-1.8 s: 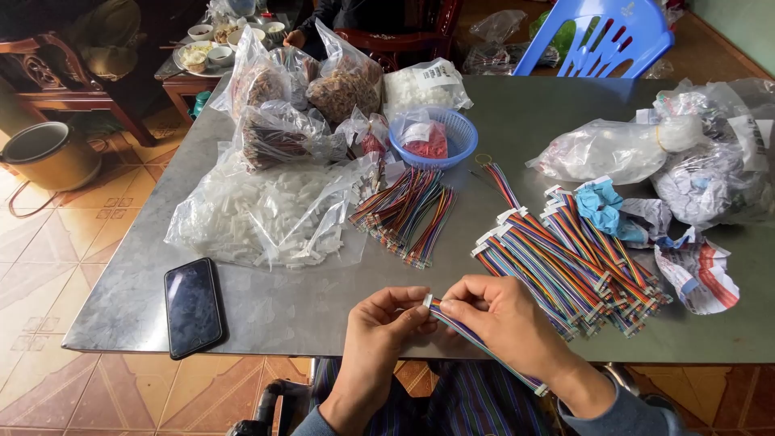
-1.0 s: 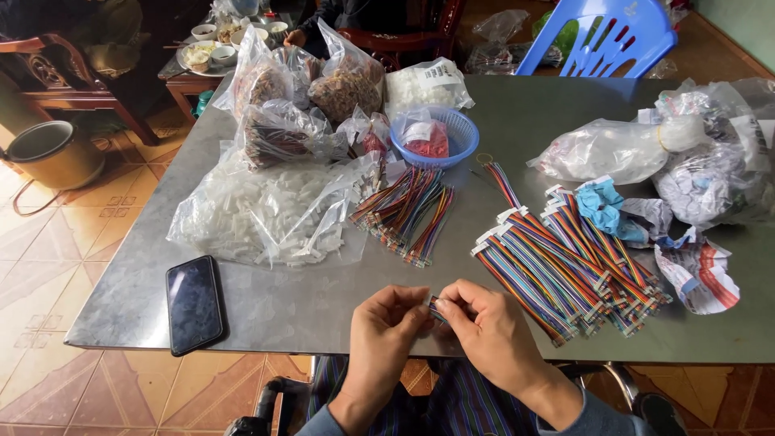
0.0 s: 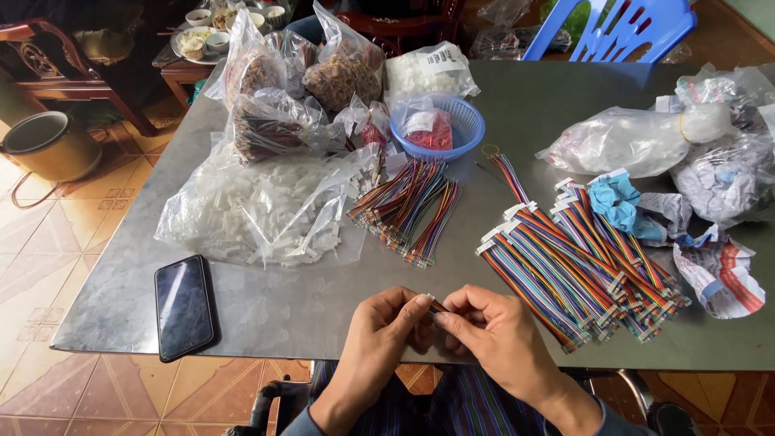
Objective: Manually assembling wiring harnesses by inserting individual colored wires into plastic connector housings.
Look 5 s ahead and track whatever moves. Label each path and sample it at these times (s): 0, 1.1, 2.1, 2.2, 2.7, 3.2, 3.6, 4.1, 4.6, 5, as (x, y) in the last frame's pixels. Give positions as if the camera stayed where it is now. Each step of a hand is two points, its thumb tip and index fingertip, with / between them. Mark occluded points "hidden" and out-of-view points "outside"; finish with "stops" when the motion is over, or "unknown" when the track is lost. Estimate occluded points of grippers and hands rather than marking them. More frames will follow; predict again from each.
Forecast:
rainbow ribbon cable with white connectors: (441, 310) (465, 366) (466, 365) (466, 364) (460, 366) (519, 288) (523, 276) (523, 269) (531, 294) (531, 294)
split rainbow ribbon cable: hidden hidden hidden hidden hidden hidden (415, 201) (413, 226) (425, 275) (435, 276)
left hand: (430, 295)/(427, 324) (400, 274)/(427, 320) (418, 287)/(422, 325) (423, 293)/(412, 324) (419, 291)/(411, 324) (435, 303)/(429, 266) (423, 244)/(426, 250) (415, 269)/(404, 236) (430, 333)/(407, 281) (430, 340)/(407, 278)
right hand: (438, 318)/(445, 329) (431, 320)/(443, 341) (428, 323)/(446, 343) (428, 326)/(438, 339) (426, 330)/(450, 347) (499, 315)/(507, 275) (527, 292)/(521, 274) (518, 285)/(525, 263) (428, 328)/(432, 337) (430, 330)/(433, 343)

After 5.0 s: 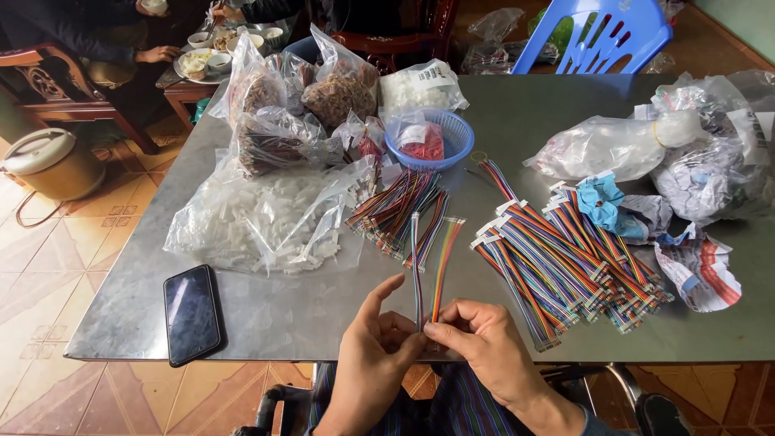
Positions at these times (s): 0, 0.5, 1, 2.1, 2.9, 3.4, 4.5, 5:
split rainbow ribbon cable: (429, 276) (440, 279) (457, 293) (469, 372) (477, 351) (476, 343) (482, 345) (464, 324)
left hand: (425, 336)/(403, 279) (430, 335)/(405, 275) (442, 351)/(416, 280) (441, 330)/(430, 339) (430, 304)/(423, 296) (334, 245)/(329, 236) (378, 273)/(372, 286) (424, 307)/(424, 309)
right hand: (426, 327)/(429, 339) (428, 328)/(421, 315) (431, 327)/(433, 329) (425, 342)/(453, 356) (436, 320)/(443, 330) (440, 318)/(447, 329) (444, 317)/(450, 326) (443, 315)/(438, 323)

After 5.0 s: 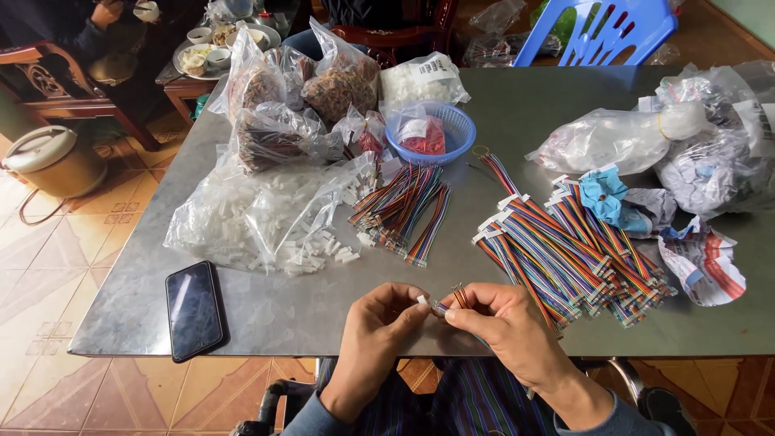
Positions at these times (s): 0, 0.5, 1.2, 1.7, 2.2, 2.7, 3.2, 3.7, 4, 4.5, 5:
split rainbow ribbon cable: (466, 321) (454, 299) (451, 310) (466, 305) (455, 296) (449, 294) (451, 294) (462, 293) (456, 296) stops
small white connector housing: (423, 300) (411, 290) (395, 277) (394, 277) (424, 289) (429, 290) (432, 292) stops
left hand: (426, 304)/(426, 306) (408, 301)/(417, 281) (428, 309)/(422, 329) (397, 282)/(396, 270) (420, 288)/(427, 283) (426, 289)/(432, 274) (429, 290)/(434, 277) (427, 302)/(436, 281) stops
right hand: (445, 312)/(440, 319) (443, 303)/(442, 314) (436, 321)/(438, 328) (458, 311)/(460, 327) (451, 302)/(448, 313) (442, 299)/(438, 311) (447, 300)/(451, 316) (453, 299)/(465, 321) (444, 301)/(447, 314) stops

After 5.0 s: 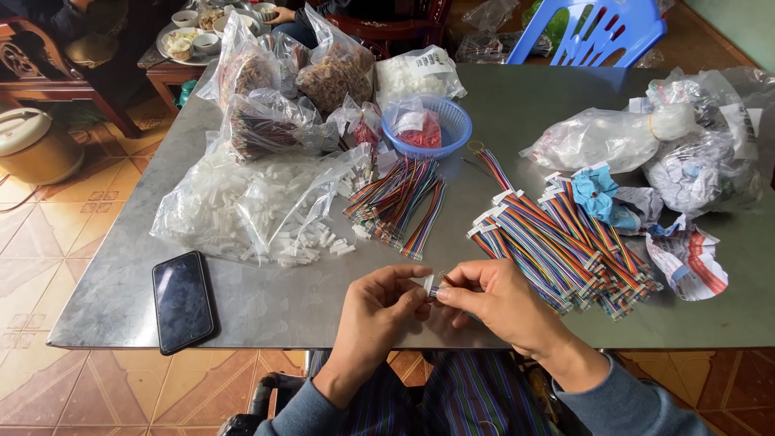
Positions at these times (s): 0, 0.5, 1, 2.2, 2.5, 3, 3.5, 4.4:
split rainbow ribbon cable: (446, 288) (444, 287) (441, 285) (444, 280) (455, 300) (472, 335) (476, 371) (486, 334)
small white connector housing: (429, 285) (427, 281) (431, 277) (433, 210) (450, 226) (434, 269) (431, 279) (425, 295)
left hand: (422, 291)/(431, 274) (421, 286)/(428, 272) (428, 281)/(434, 299) (453, 337)/(440, 351) (468, 357)/(450, 366) (437, 312)/(422, 302) (436, 312)/(423, 319) (433, 307)/(431, 285)
right hand: (436, 293)/(438, 304) (433, 291)/(436, 307) (433, 291)/(438, 310) (444, 318)/(445, 325) (459, 287)/(462, 285) (449, 287)/(455, 297) (431, 332)/(454, 339) (449, 292)/(452, 302)

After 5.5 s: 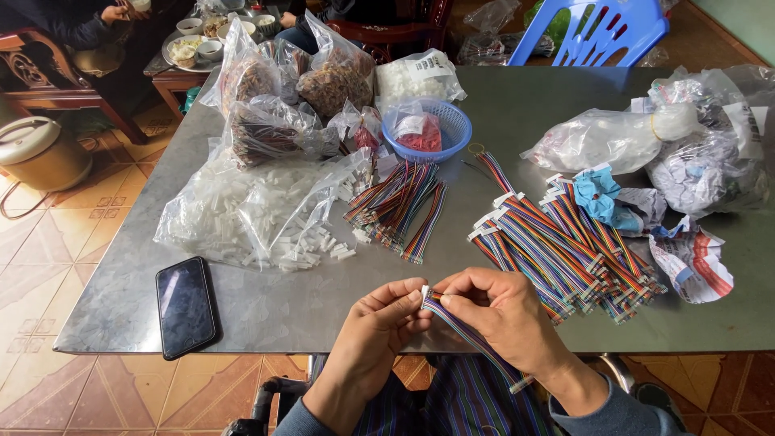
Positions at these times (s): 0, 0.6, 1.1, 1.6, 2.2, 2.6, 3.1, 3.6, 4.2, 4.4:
split rainbow ribbon cable: (475, 337) (483, 346) (445, 303) (444, 300) (446, 302) (442, 304) (433, 293) (438, 298) (441, 309) (451, 315)
small white connector housing: (425, 297) (432, 302) (430, 291) (422, 281) stops

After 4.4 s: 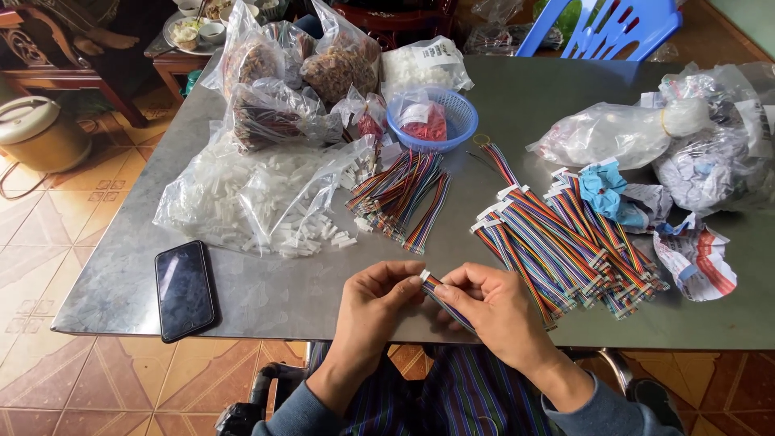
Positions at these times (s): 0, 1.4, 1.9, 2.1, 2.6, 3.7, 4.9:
split rainbow ribbon cable: (452, 306) (458, 335) (456, 336) (454, 334) (456, 341) (453, 327) (443, 344)
left hand: (421, 279)/(425, 268) (415, 269)/(408, 299) (423, 288)/(426, 269) (420, 287)/(427, 271) (421, 291)/(429, 276) (426, 292)/(424, 285) (412, 270)/(411, 289)
right hand: (436, 290)/(435, 301) (429, 306)/(442, 321) (429, 295)/(430, 312) (431, 293)/(438, 313) (431, 295)/(440, 316) (433, 294)/(436, 312) (418, 329)/(435, 342)

